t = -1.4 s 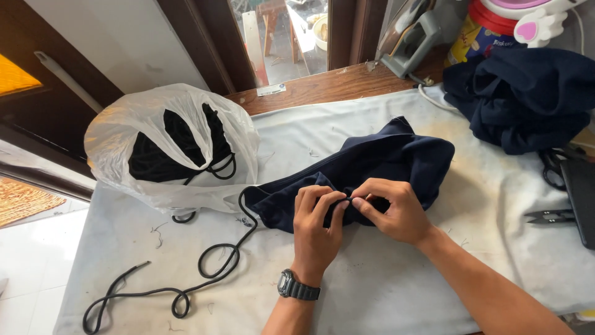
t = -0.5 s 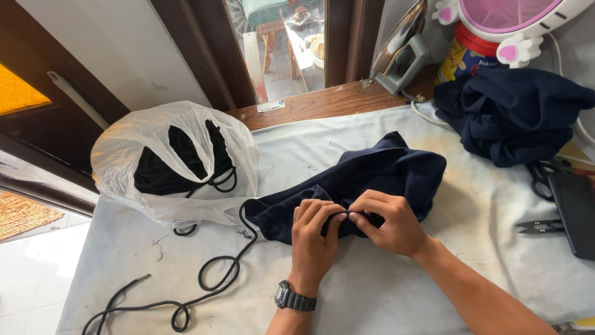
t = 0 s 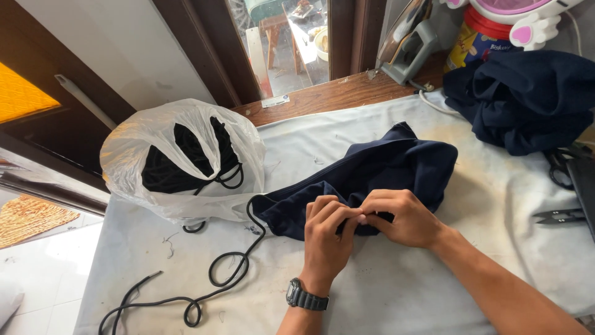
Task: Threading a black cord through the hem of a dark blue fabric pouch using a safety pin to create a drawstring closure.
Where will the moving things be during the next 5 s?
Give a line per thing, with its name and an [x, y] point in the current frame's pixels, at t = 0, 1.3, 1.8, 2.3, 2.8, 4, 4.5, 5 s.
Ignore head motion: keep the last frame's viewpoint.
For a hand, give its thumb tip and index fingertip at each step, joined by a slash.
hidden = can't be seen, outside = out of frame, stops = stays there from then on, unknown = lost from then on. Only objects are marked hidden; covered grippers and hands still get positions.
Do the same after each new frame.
left hand: [360, 211]/[361, 218] [360, 212]/[358, 208] [356, 212]/[353, 210] [358, 212]/[358, 212] [360, 215]/[362, 214] [353, 210]/[354, 211] [363, 215]/[365, 214] [346, 206]/[344, 206]
right hand: [359, 219]/[358, 219] [366, 211]/[367, 219] [372, 208]/[373, 215] [372, 208]/[370, 214] [366, 214]/[368, 221] [374, 205]/[375, 213] [367, 212]/[369, 222] [379, 202]/[385, 216]

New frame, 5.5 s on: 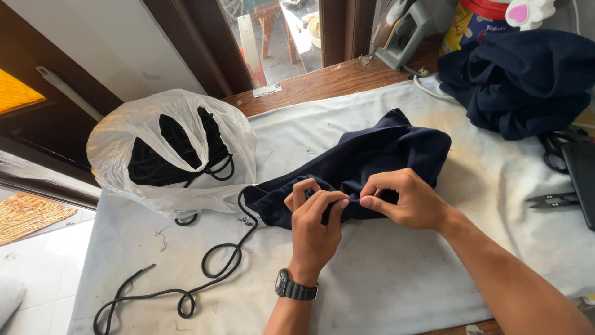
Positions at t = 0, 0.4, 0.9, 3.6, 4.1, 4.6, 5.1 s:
left hand: [345, 197]/[349, 199] [354, 201]/[355, 200] [356, 203]/[356, 205] [511, 301]/[527, 290] unknown
right hand: [359, 195]/[366, 207] [357, 200]/[363, 210] [359, 198]/[367, 212] [353, 185]/[363, 197] [353, 187]/[363, 198] [352, 187]/[363, 195] [360, 177]/[368, 192]

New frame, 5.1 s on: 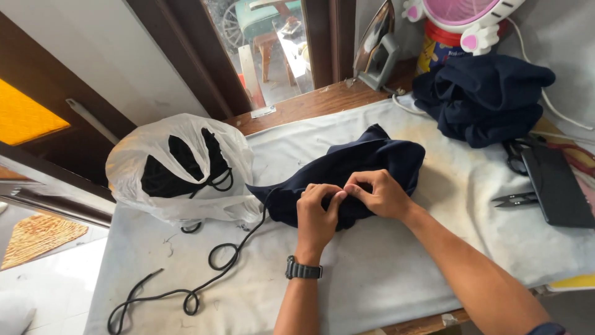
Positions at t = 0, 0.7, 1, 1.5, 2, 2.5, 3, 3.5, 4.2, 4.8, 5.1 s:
dark blue fabric pouch: [341, 170] [342, 173] [344, 173] [340, 171] [340, 172] [339, 172] [341, 172] [342, 173] [355, 177] [351, 171] [350, 169]
left hand: [348, 192]/[345, 195] [348, 193]/[346, 196] [346, 192]/[341, 193] [346, 190]/[340, 185] [335, 187]/[335, 188] [343, 189]/[343, 188] [340, 187]/[342, 188] [348, 191]/[349, 191] [250, 184]/[268, 206] [352, 189]/[348, 179] [347, 189]/[348, 186]
right hand: [345, 185]/[353, 199] [349, 192]/[348, 195] [354, 189]/[358, 189] [349, 186]/[349, 188] [354, 186]/[354, 182] [350, 190]/[351, 186] [353, 192]/[352, 189] [350, 194]/[352, 195] [444, 119]/[437, 138] [353, 171]/[350, 188] [350, 188]/[346, 192]

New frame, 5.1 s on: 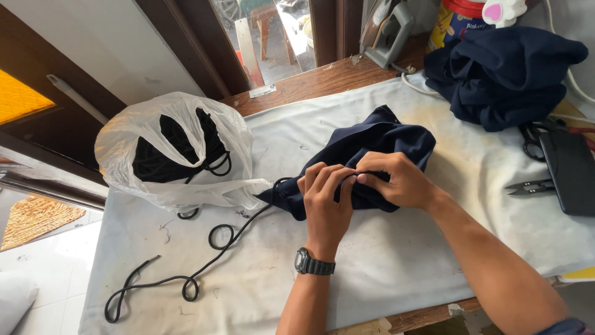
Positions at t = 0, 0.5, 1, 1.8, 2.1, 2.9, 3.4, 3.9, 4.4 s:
left hand: [353, 176]/[355, 172] [351, 177]/[353, 167] [350, 176]/[346, 169] [339, 174]/[344, 166] [343, 175]/[348, 167] [345, 177]/[350, 169] [350, 178]/[355, 172] [350, 179]/[355, 174] [350, 177]/[349, 175]
right hand: [357, 174]/[352, 179] [354, 165]/[355, 165] [347, 176]/[347, 167] [357, 164]/[352, 155] [354, 167]/[353, 166] [350, 172]/[354, 172] [355, 175]/[360, 175] stops

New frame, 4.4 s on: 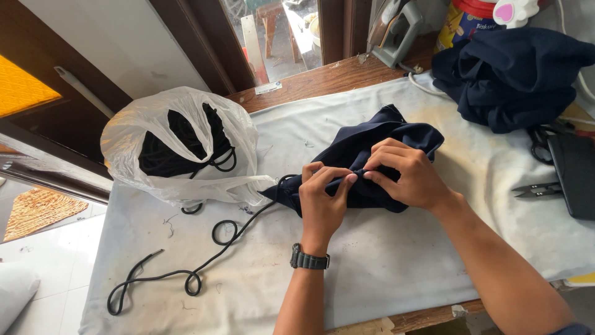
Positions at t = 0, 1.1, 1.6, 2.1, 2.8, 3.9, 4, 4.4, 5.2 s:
dark blue fabric pouch: [360, 155] [360, 155] [360, 154] [360, 157] [376, 162] [358, 156] [356, 156] [356, 156] [362, 165]
left hand: [354, 175]/[353, 173] [354, 175]/[355, 176] [358, 176]/[358, 176] [357, 176]/[354, 175] [335, 168]/[329, 176] [367, 175]/[366, 168] [364, 174]/[362, 170] [362, 174]/[361, 173] [354, 171]/[348, 178]
right hand: [364, 171]/[368, 173] [363, 171]/[366, 172] [364, 173]/[366, 176] [381, 157]/[383, 163] [452, 111]/[449, 110] [366, 164]/[364, 171] [365, 163]/[366, 169] [365, 165]/[366, 170] [405, 132]/[406, 139]

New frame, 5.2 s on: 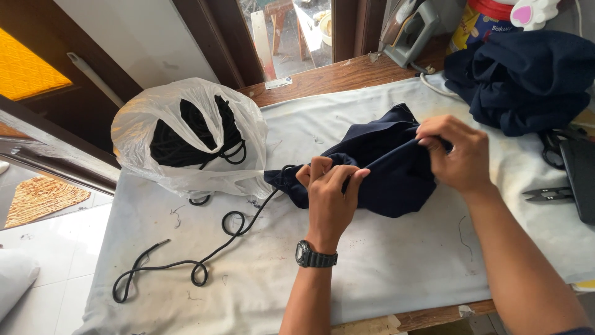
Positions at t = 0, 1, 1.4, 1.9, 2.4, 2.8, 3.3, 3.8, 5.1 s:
dark blue fabric pouch: [375, 163] [372, 149] [373, 155] [372, 155] [372, 155] [383, 164] [386, 161] [374, 153] [372, 152]
left hand: [367, 169]/[360, 175] [381, 174]/[381, 158] [374, 173]/[376, 170] [374, 175]/[374, 168] [378, 177]/[380, 171] [360, 169]/[351, 178] [345, 160]/[324, 144] [373, 174]/[379, 163] [371, 173]/[374, 171]
right hand: [419, 132]/[420, 139] [381, 159]/[380, 162] [384, 161]/[384, 161] [380, 168]/[378, 168] [380, 172]/[386, 176] [448, 121]/[452, 127] [441, 117]/[442, 125] [379, 162]/[376, 164] [368, 174]/[367, 164]

